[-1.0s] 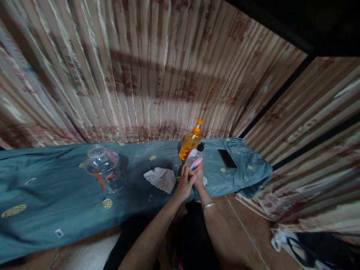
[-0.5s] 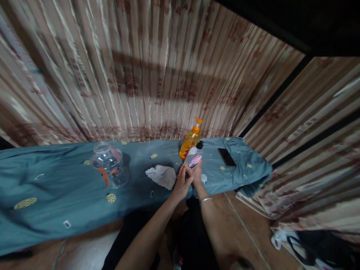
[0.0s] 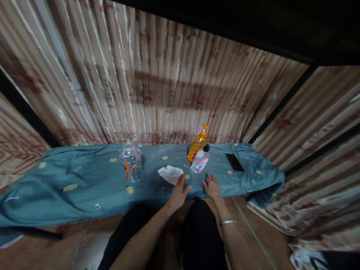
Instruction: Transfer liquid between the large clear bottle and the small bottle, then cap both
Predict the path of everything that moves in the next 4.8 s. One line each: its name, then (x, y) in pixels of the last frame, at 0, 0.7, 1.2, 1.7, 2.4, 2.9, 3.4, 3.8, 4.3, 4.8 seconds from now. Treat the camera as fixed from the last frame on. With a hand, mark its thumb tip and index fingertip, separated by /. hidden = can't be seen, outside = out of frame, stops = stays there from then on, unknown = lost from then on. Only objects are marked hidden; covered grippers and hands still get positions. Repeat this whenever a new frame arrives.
large clear bottle with orange label: (132, 163) (132, 163) (136, 158) (144, 160) (144, 160) (142, 160) (139, 159) (140, 159) hidden hidden
white bottle cap: (207, 180) (184, 188) (136, 143) (139, 149) (142, 148) (140, 147) (139, 146) (140, 145) hidden hidden
left hand: (190, 186)/(188, 176) (149, 191)/(137, 179) (144, 166)/(127, 155) (149, 168)/(138, 155) (151, 168)/(139, 155) unknown
right hand: (204, 180)/(208, 172) (181, 187)/(181, 186) (139, 149)/(137, 142) (145, 152)/(141, 151) (142, 154)/(147, 148) unknown

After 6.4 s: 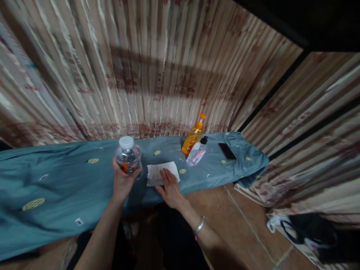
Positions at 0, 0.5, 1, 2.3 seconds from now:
large clear bottle with orange label: (129, 159) (129, 160) (130, 160) (137, 164)
white paper tissue: (162, 173) (163, 174) (162, 172) (134, 147)
left hand: (142, 168)/(124, 157) (140, 170)/(123, 160) (141, 167)/(126, 160) (145, 171)/(131, 157)
right hand: (157, 187)/(160, 171) (169, 177)/(176, 163) (162, 173)/(157, 169) (132, 151)/(137, 150)

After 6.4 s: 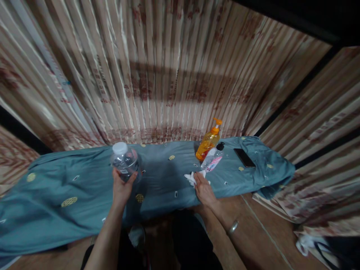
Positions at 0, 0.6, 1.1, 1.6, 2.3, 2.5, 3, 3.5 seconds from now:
white paper tissue: (196, 178) (155, 165) (176, 154) (199, 181) (156, 188) (182, 188) (193, 170) (162, 159)
left hand: (136, 171)/(124, 166) (138, 174)/(125, 167) (137, 175)/(124, 167) (137, 176)/(123, 165) (136, 177)/(123, 167) (136, 179)/(120, 170) (154, 183)/(152, 186) (153, 171)/(155, 179)
right hand: (195, 184)/(190, 174) (151, 171)/(150, 162) (178, 159)/(174, 153) (201, 189)/(197, 179) (151, 199)/(145, 188) (185, 200)/(175, 188) (192, 176)/(189, 167) (156, 162)/(155, 157)

